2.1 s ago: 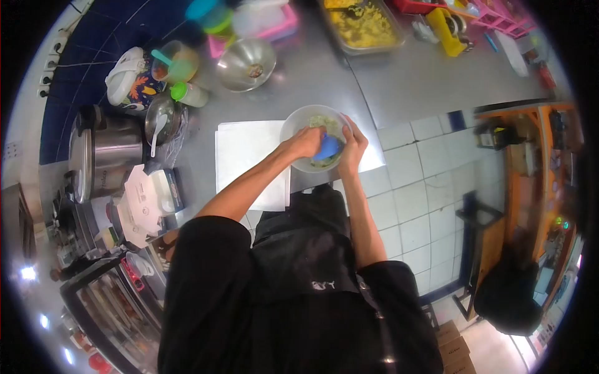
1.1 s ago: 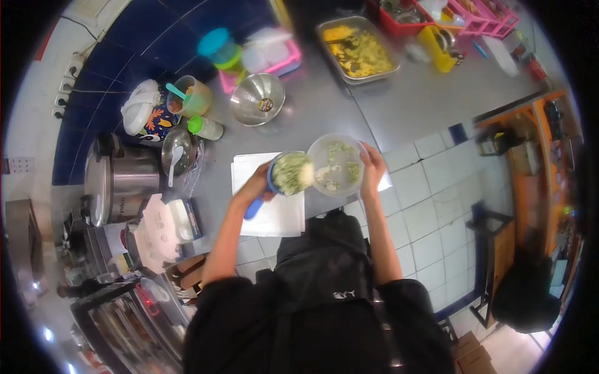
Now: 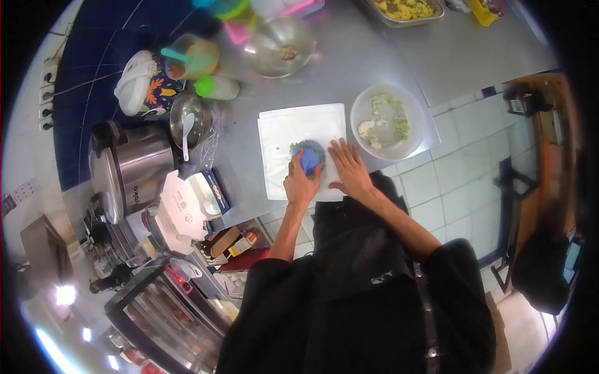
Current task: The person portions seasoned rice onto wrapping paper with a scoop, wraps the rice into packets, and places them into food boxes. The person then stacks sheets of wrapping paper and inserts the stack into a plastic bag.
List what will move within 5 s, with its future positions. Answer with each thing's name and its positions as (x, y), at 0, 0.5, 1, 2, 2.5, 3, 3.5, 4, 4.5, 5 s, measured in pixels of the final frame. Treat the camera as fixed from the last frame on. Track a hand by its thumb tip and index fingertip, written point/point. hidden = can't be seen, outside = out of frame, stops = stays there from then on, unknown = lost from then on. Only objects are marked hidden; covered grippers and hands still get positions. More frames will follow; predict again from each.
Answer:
blue plastic rice scoop: (308, 159) (307, 159) (302, 160) (386, 123) stops
white paper rice wrapper: (303, 150) (303, 150) (303, 150) (303, 150) (306, 169) (291, 181) (294, 179) (308, 171) (306, 166) (303, 175)
left hand: (319, 165)/(300, 150) (307, 178)/(300, 165) (302, 183)/(292, 169) (309, 201)/(303, 194) (286, 168)/(281, 167) (305, 205)/(301, 202) (304, 215)/(307, 208) (294, 175)/(288, 173) (317, 174)/(292, 153) (284, 179)/(285, 175)
right hand: (332, 185)/(332, 149) (350, 195)/(349, 179) (340, 206)/(330, 195) (331, 197)/(322, 192) (321, 162)/(329, 163) (311, 176)/(309, 168) (317, 190)/(314, 187) (324, 164)/(333, 160) (310, 147)/(309, 136) (323, 182)/(318, 180)

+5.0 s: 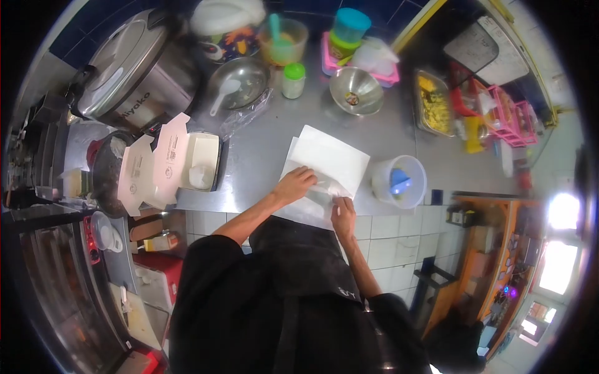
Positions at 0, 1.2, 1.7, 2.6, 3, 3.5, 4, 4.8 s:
white paper rice wrapper: (323, 192) (323, 191) (322, 191) (279, 173) (119, 199) (156, 190) (156, 194) (162, 198)
pink-lidded paper food box: (138, 174) (138, 174) (138, 174) (138, 174) (138, 174) (138, 174) (142, 184) (149, 186)
left hand: (307, 186)/(312, 184) (309, 178)/(311, 176) (306, 195)/(312, 181) (275, 183)/(275, 171) (136, 228)/(137, 219) (149, 205)/(155, 203) (149, 207)/(152, 206) (161, 210)/(161, 209)
right hand: (337, 205)/(336, 201) (332, 199)/(341, 192) (328, 200)/(334, 194) (276, 169)/(277, 161) (112, 196)/(114, 182) (143, 181)/(160, 170) (149, 197)/(158, 186) (157, 154)/(166, 153)

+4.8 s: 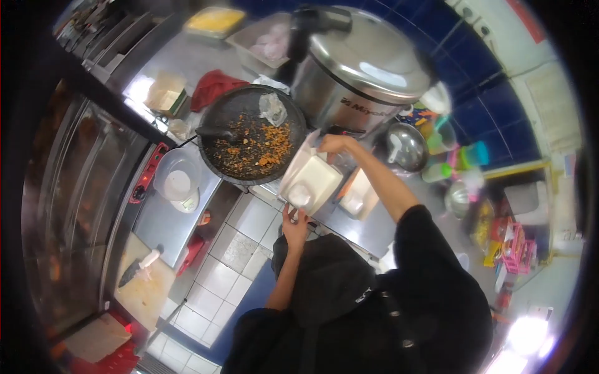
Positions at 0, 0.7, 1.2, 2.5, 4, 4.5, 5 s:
blue plastic rice scoop: (454, 269) (454, 269) (454, 269) (462, 225) (450, 163) (455, 155) (457, 147)
translucent plastic tub: (461, 261) (461, 261) (461, 261) (460, 223) (446, 160) (451, 151) (454, 145)
white paper rice wrapper: (299, 195) (300, 194) (326, 194) hidden hidden hidden hidden
pink-lidded paper food box: (310, 180) (309, 184) (328, 177) (315, 161) stops
left hand: (301, 209)/(288, 204) (303, 208)/(292, 204) (307, 207)/(296, 202) (446, 181)/(450, 153) (435, 142)/(432, 138) (438, 144)/(439, 136) (425, 221)/(425, 212)
right hand: (317, 151)/(321, 156) (328, 166)/(324, 163) (372, 165)/(367, 161) (467, 245)/(465, 241) (454, 173)/(456, 173) (460, 163)/(463, 163) (436, 257)/(436, 256)

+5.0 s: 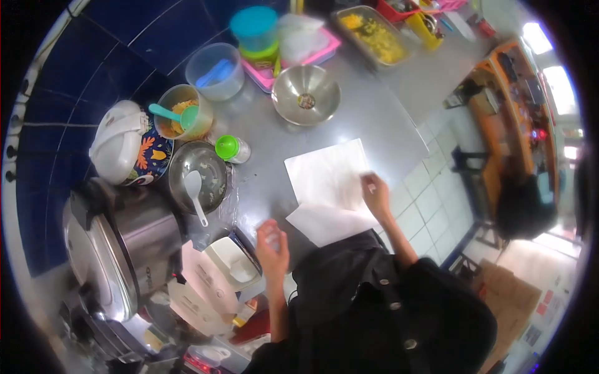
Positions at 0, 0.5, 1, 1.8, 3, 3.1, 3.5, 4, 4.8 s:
folded white paper sheets: (301, 25) (301, 25) (301, 25) (301, 25) (301, 25) (301, 25) (293, 24) (288, 27) (284, 22)
left hand: (282, 232)/(272, 223) (318, 227)/(303, 233) (336, 216)/(333, 209) (325, 219)/(306, 210) (320, 207)/(312, 209) (316, 211)/(306, 213) (314, 210)/(295, 209) (325, 196)/(317, 193) (355, 177)/(322, 174)
right hand: (363, 181)/(363, 177) (370, 221)/(367, 198) (365, 193)/(364, 182) (358, 194)/(358, 179) (363, 177)/(367, 163) (360, 168)/(366, 153) (315, 27)/(317, 19) (306, 31)/(311, 21) (300, 15)/(300, 12)

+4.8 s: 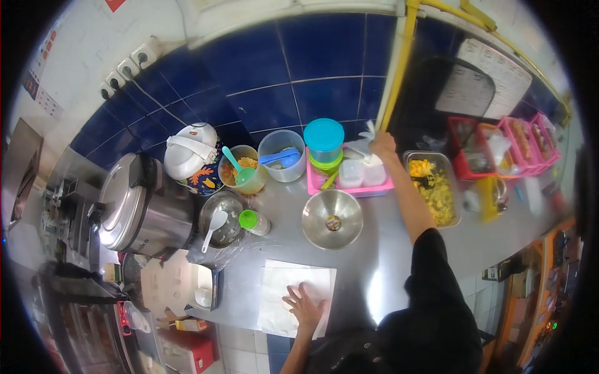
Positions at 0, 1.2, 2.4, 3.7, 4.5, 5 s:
stack of white wrapping paper: (298, 298) (293, 294) (300, 298) (293, 297) (305, 287) (292, 298)
folded white paper sheets: (365, 140) (319, 290) (241, 306) (262, 313) (273, 304) (271, 286)
left hand: (326, 302)/(302, 284) (291, 313)/(286, 302) (260, 297)/(269, 293) (260, 304)/(268, 299) (271, 296)/(280, 291) (263, 290)/(262, 286)
right hand: (372, 144)/(376, 140) (311, 286)/(313, 280) (239, 333)/(240, 317) (275, 341)/(277, 340) (300, 330)/(302, 315) (311, 320)/(318, 305)

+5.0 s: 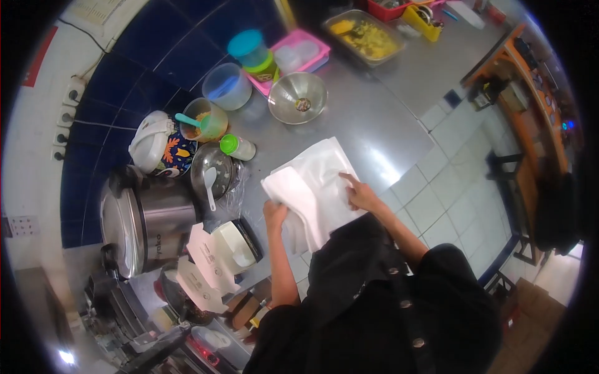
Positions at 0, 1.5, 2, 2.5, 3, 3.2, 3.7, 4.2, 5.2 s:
stack of white wrapping paper: (316, 192) (319, 189) (323, 187) (294, 210) (254, 276) (249, 297) (273, 260) (242, 204) (301, 239)
clear plastic bag: (236, 194) (236, 194) (236, 194) (236, 194) (236, 194) (234, 196) (297, 161) (310, 168) hidden
steel bowl with white rice paddle: (213, 170) (213, 170) (213, 170) (213, 170) (213, 170) (213, 170) (241, 191) (205, 189) (205, 189)
left hand: (284, 198)/(282, 198) (304, 209)/(281, 212) (307, 200)/(285, 197) (299, 214)/(302, 207) (260, 285)/(262, 284) (256, 306)/(257, 304) (272, 272)/(274, 268) (242, 216)/(246, 213) (300, 253)/(306, 249)
right hand: (347, 194)/(342, 176) (344, 186)/(357, 173) (349, 188)/(349, 178) (324, 222)/(310, 203) (248, 207)/(236, 204) (243, 205)/(237, 205) (349, 160)/(342, 159) (324, 210)/(316, 203) (318, 230)/(317, 227)

